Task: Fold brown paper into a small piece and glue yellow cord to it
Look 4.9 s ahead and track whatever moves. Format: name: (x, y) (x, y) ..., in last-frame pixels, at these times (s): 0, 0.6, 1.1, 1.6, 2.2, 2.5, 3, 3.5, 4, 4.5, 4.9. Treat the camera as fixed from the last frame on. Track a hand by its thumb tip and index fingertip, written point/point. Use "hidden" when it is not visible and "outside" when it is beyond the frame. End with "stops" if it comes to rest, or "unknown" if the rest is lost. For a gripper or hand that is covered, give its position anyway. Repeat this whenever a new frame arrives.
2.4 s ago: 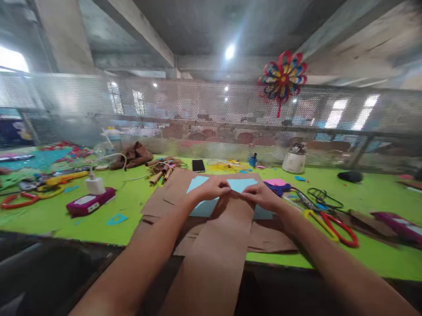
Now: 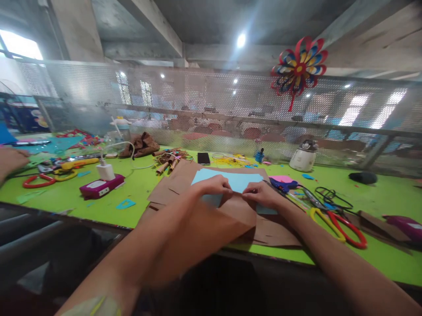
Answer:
long brown paper strip: (211, 233) (238, 258) (233, 263) (237, 264) (236, 265) (238, 264) (245, 257) (267, 247) (252, 246) (243, 244) (240, 245)
left hand: (199, 196)/(201, 197) (204, 198)/(205, 198) (202, 199)/(204, 200) (193, 196)/(202, 200) (192, 195)/(198, 198) (193, 198)/(198, 199) (199, 195)/(201, 197) (212, 191)/(205, 198) stops
right hand: (215, 197)/(215, 199) (212, 199)/(210, 200) (216, 200)/(215, 202) (222, 201)/(220, 203) (224, 202)/(221, 204) (223, 205)/(221, 206) (223, 200)/(221, 202) (219, 189)/(215, 191) (216, 188)/(218, 194) stops

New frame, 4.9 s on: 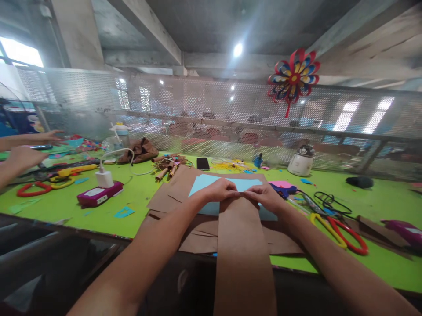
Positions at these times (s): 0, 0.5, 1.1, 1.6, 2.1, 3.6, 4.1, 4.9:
long brown paper strip: (243, 253) (243, 251) (239, 254) (241, 256) (237, 254) (252, 239) (281, 247) (244, 266)
right hand: (217, 194)/(219, 202) (217, 197)/(216, 201) (216, 199)/(215, 203) (216, 197)/(222, 204) (222, 195)/(225, 201) (220, 190)/(220, 195) (216, 201)/(219, 204) (220, 207)/(218, 207)

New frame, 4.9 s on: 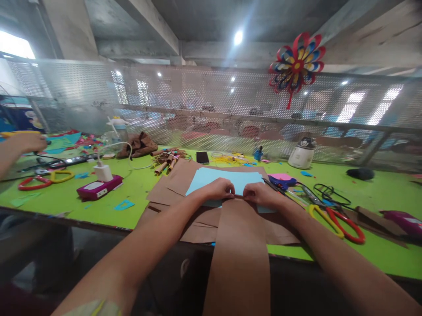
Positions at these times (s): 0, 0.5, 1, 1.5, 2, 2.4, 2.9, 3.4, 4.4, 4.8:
long brown paper strip: (241, 255) (244, 257) (242, 257) (254, 251) (263, 237) (250, 238) (257, 242) (257, 238) (264, 242) (260, 233)
left hand: (204, 198)/(205, 196) (196, 196)/(203, 198) (197, 196)/(201, 199) (203, 196)/(202, 199) (212, 185)/(204, 193) (213, 187)/(203, 194) (212, 189)/(208, 196) (210, 190)/(206, 197) (210, 187)/(200, 194) (208, 180)/(201, 188)
right hand: (219, 199)/(217, 200) (228, 201)/(222, 202) (227, 205)/(226, 205) (223, 198)/(222, 199) (223, 185)/(220, 187) (223, 185)/(218, 180) (219, 185)/(223, 192) (222, 183)/(225, 189) (224, 181)/(229, 187) (233, 174)/(227, 180)

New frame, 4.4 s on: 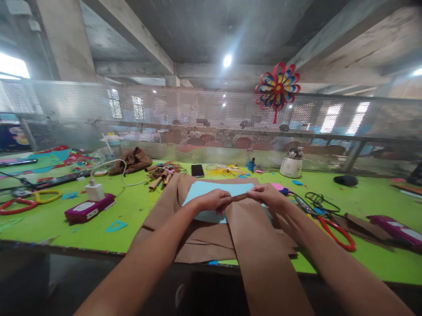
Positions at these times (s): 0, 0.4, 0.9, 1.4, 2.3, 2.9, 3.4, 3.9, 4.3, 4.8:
long brown paper strip: (262, 255) (257, 245) (247, 237) (251, 246) (238, 271) (241, 275) (247, 276) (242, 274) (240, 271) (241, 276)
left hand: (206, 200)/(197, 208) (204, 194)/(198, 202) (214, 204)/(216, 212) (206, 198)/(204, 206) (198, 210)/(199, 210) (201, 210)/(201, 211) (193, 211)/(197, 212) (194, 211)/(197, 212) stops
right hand: (219, 193)/(224, 199) (227, 186)/(222, 192) (222, 201)/(216, 201) (210, 208)/(216, 216) (209, 211)/(209, 213) (210, 211)/(211, 215) (218, 212)/(215, 215) stops

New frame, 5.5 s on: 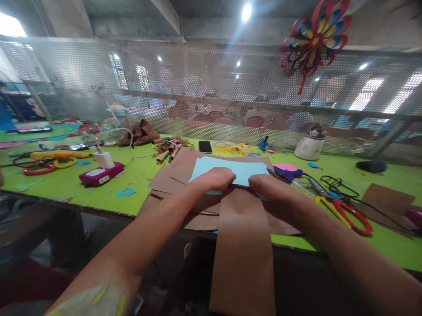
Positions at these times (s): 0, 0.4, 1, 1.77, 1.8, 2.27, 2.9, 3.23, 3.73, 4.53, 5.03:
long brown paper strip: (244, 248) (242, 244) (224, 237) (230, 239) (229, 240) (227, 243) (232, 247) (234, 249) (233, 234) (238, 233) (245, 235)
left hand: (198, 186)/(199, 186) (194, 186)/(199, 186) (199, 179)/(201, 181) (203, 183)/(204, 184) (202, 183)/(203, 184) (201, 185)/(202, 185) (201, 186)/(200, 187) (207, 189)/(205, 189) (208, 170)/(208, 177) (208, 180)/(202, 185) (212, 179)/(207, 184)
right hand: (227, 191)/(225, 192) (229, 194)/(226, 196) (222, 184)/(222, 187) (215, 186)/(214, 187) (214, 186)/(213, 187) (214, 187)/(213, 190) (221, 192)/(224, 194) (223, 194)/(225, 194) (221, 187)/(219, 188) (217, 181)/(214, 177) (218, 176)/(222, 180)

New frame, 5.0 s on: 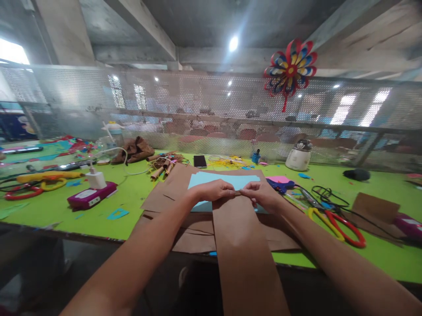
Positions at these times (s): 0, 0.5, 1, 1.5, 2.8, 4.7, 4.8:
long brown paper strip: (243, 253) (244, 251) (248, 253) (246, 253) (243, 250) (222, 237) (233, 239)

